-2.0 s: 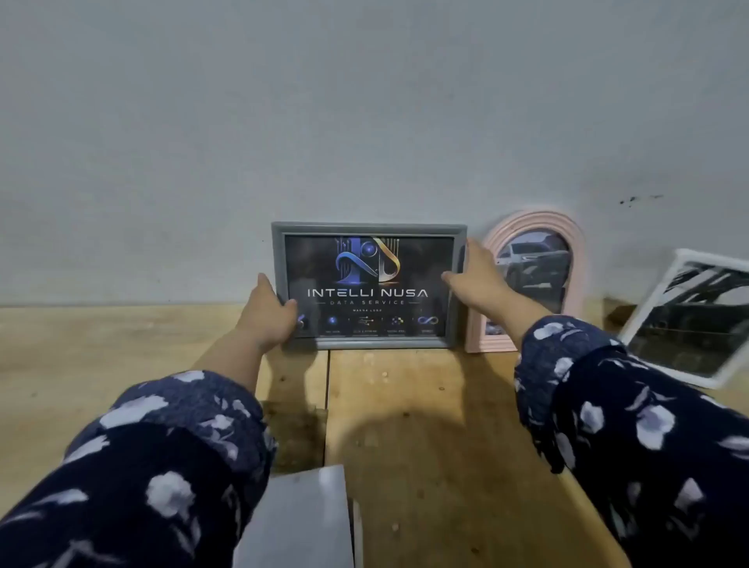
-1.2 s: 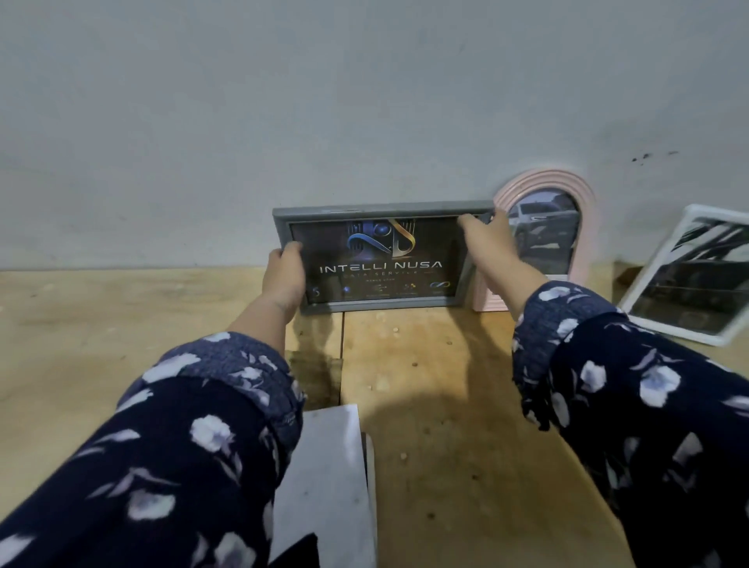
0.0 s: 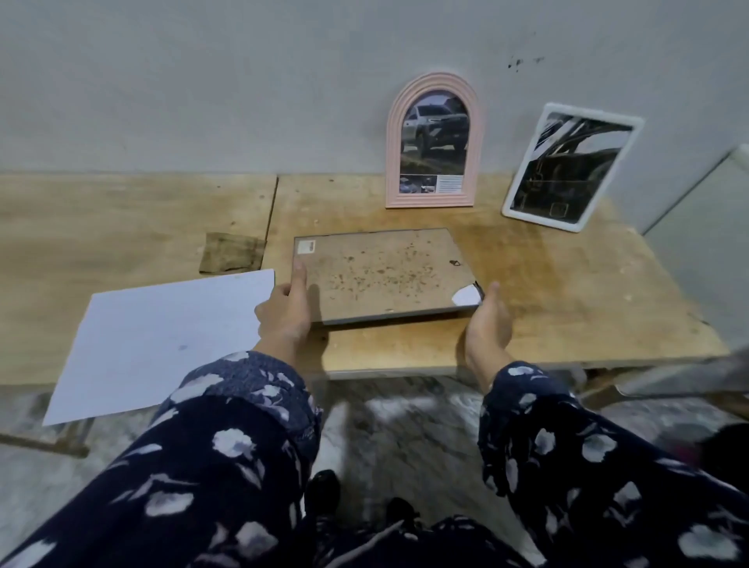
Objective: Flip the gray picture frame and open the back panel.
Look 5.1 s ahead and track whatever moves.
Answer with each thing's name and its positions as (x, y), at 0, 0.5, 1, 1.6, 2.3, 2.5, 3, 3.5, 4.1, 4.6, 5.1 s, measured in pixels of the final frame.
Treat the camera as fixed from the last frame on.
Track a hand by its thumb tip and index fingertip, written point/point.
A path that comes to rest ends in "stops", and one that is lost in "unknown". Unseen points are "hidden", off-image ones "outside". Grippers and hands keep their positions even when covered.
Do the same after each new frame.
gray picture frame: (384, 279) (380, 288) (379, 291) (377, 293) (375, 285) (376, 285) (378, 283) (378, 281) stops
brown speckled back panel: (384, 275) (381, 288) (381, 289) (378, 291) (377, 283) (378, 283) (379, 281) (379, 280) (381, 274) stops
left hand: (295, 260)/(299, 286) (408, 299)/(386, 271) (453, 315)/(423, 272) (456, 317)/(444, 266) (450, 314)/(433, 279) (449, 310)/(421, 276) (435, 328)/(417, 274) (439, 316)/(421, 271) (399, 313)/(379, 270) (389, 315)/(367, 288) (377, 327)/(377, 272)
right hand: (498, 283)/(475, 298) (475, 309)/(483, 302) (461, 316)/(476, 309) (465, 316)/(476, 306) (459, 296)/(447, 289) (464, 296)/(458, 296) (489, 312)/(475, 306) (456, 306)/(444, 286) (442, 313)/(429, 281) (422, 310)/(405, 279) (430, 302)/(402, 274)

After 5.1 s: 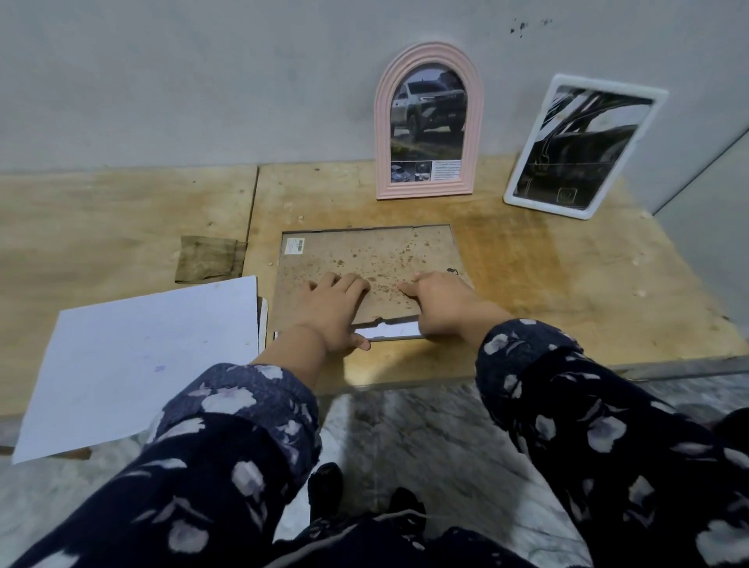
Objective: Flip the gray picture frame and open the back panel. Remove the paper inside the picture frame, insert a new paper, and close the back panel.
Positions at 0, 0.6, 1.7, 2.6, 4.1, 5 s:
brown speckled back panel: (371, 276) (368, 274) (415, 191) (568, 275) (561, 273) (561, 273)
paper with black logo print and white back: (389, 330) (389, 330) (389, 330) (389, 330) (370, 280) (337, 224)
left hand: (371, 340)/(370, 279) (371, 332)/(370, 271) (347, 180)/(399, 170) (561, 320)/(577, 279) (327, 292)/(307, 260) (256, 224)/(256, 208)
right hand: (428, 312)/(398, 279) (425, 307)/(395, 271) (468, 206)/(433, 183) (623, 309)/(603, 278) (408, 276)/(424, 230) (417, 220)/(447, 187)

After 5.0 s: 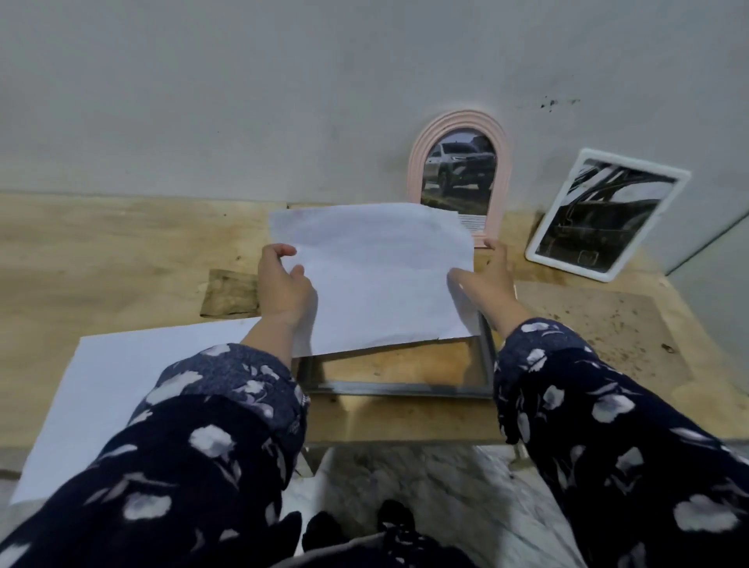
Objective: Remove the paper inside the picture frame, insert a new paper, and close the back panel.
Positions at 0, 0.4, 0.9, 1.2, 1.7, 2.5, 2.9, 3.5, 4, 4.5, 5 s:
paper with black logo print and white back: (377, 278) (284, 273) (135, 309) (98, 309) (103, 312) (98, 296) stops
white paper with blue logo: (123, 386) (123, 386) (123, 386) (123, 386) (123, 386) (126, 434) (150, 417) (331, 353) (394, 342) (393, 333) (392, 330)
left hand: (292, 268)/(293, 252) (190, 302)/(169, 283) outside outside (21, 355)/(6, 340) (160, 483)/(150, 408) (161, 446)/(161, 398) (249, 384)/(284, 335) (363, 393)/(349, 352) (361, 367)/(351, 330) (374, 354)/(360, 321)
right hand: (448, 274)/(478, 245) (367, 256)/(359, 252) (211, 274)/(202, 272) (155, 274)/(152, 251) (152, 308)/(147, 292) (216, 470)/(215, 408) (259, 411)/(217, 393) (437, 358)/(394, 330) (479, 392)/(447, 351) (431, 371)/(450, 331) (481, 347)/(479, 324)

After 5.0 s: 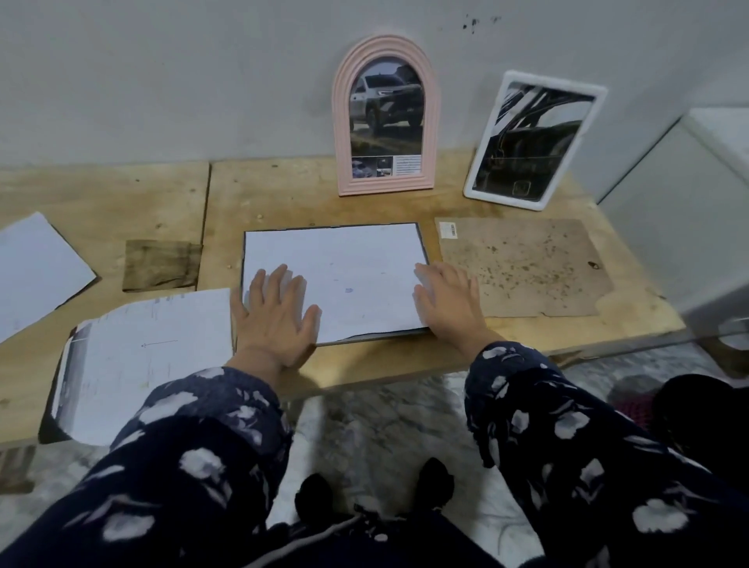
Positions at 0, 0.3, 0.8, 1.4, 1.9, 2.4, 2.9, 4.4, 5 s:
brown speckled back panel: (523, 267) (523, 267) (519, 267) (523, 271) (433, 258) (341, 275) stops
white paper with blue logo: (335, 282) (314, 287) (314, 287) (314, 287) (314, 287) (314, 287) hidden hidden hidden
left hand: (312, 305)/(297, 275) (425, 282)/(416, 257) (490, 272)/(468, 256) (495, 252)/(462, 249) (369, 250)/(345, 237) (266, 283)/(250, 269) (271, 297)/(254, 281) (311, 316)/(256, 286) (291, 331)/(260, 279)
right hand: (420, 285)/(418, 264) (520, 288)/(522, 266) (607, 285)/(606, 268) (626, 276)/(624, 273) (527, 260)/(528, 238) (431, 270)/(433, 245) (430, 280)/(428, 258) (395, 327)/(421, 259) (321, 333)/(354, 262)

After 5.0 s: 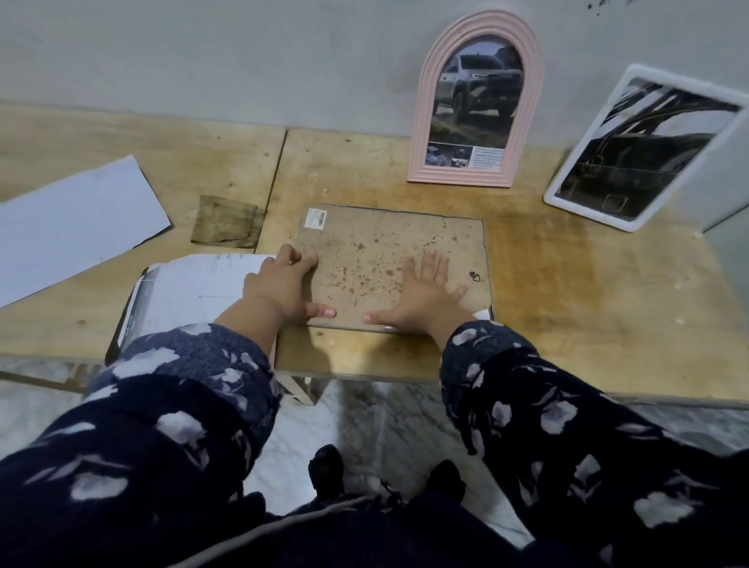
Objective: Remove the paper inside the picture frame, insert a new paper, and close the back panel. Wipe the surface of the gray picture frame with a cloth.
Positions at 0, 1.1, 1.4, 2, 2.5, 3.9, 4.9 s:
gray picture frame: (392, 269) (392, 269) (391, 270) (428, 197) (418, 249) (401, 248) (407, 253)
white paper with blue logo: hidden hidden hidden (422, 200) (415, 252) stops
olive-brown cloth: (228, 221) (228, 221) (228, 221) (228, 221) (228, 221) (235, 229) (356, 233)
left hand: (334, 311)/(314, 254) (334, 300)/(300, 252) (312, 256)/(290, 270) (286, 140)/(332, 164) (330, 194)/(345, 228) (224, 250)/(208, 241) (343, 308)/(308, 241)
right hand: (364, 320)/(410, 253) (419, 278)/(438, 253) (494, 267)/(483, 302) (595, 179)/(539, 189) (531, 221)/(533, 245) (224, 219)/(227, 203) (354, 252)/(338, 213)

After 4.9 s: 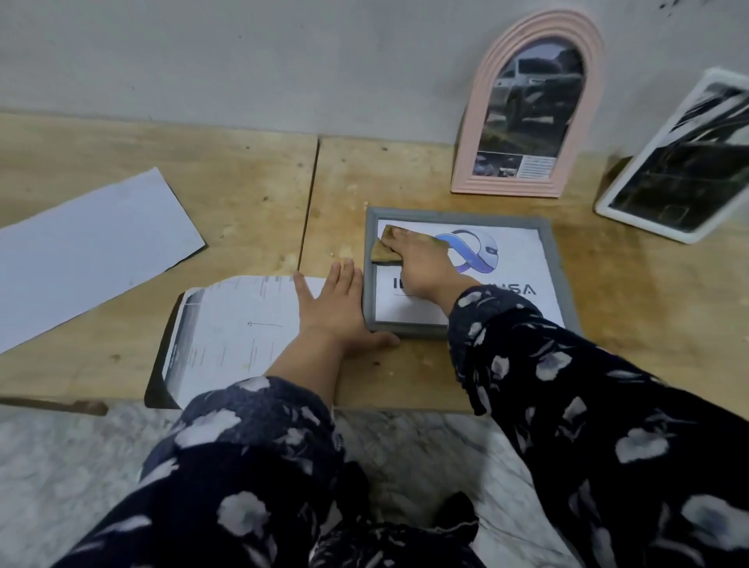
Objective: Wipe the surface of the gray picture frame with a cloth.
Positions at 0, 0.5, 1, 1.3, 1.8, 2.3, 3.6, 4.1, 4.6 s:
olive-brown cloth: (396, 247) (405, 309) (460, 188) (440, 240) (449, 291) (508, 182) (551, 166) (522, 268) (531, 304)
left hand: (400, 334)/(355, 260) (401, 329)/(356, 260) (451, 327)/(382, 270) (456, 331)/(384, 266) (453, 326)/(383, 264) (458, 327)/(389, 265) stops
right hand: (404, 271)/(385, 228) (420, 318)/(391, 297) (475, 214)/(450, 177) (434, 253)/(416, 228) (447, 301)/(422, 290) (516, 187)/(497, 183) (560, 174)/(537, 164) (535, 283)/(512, 269) (548, 309)/(519, 300)

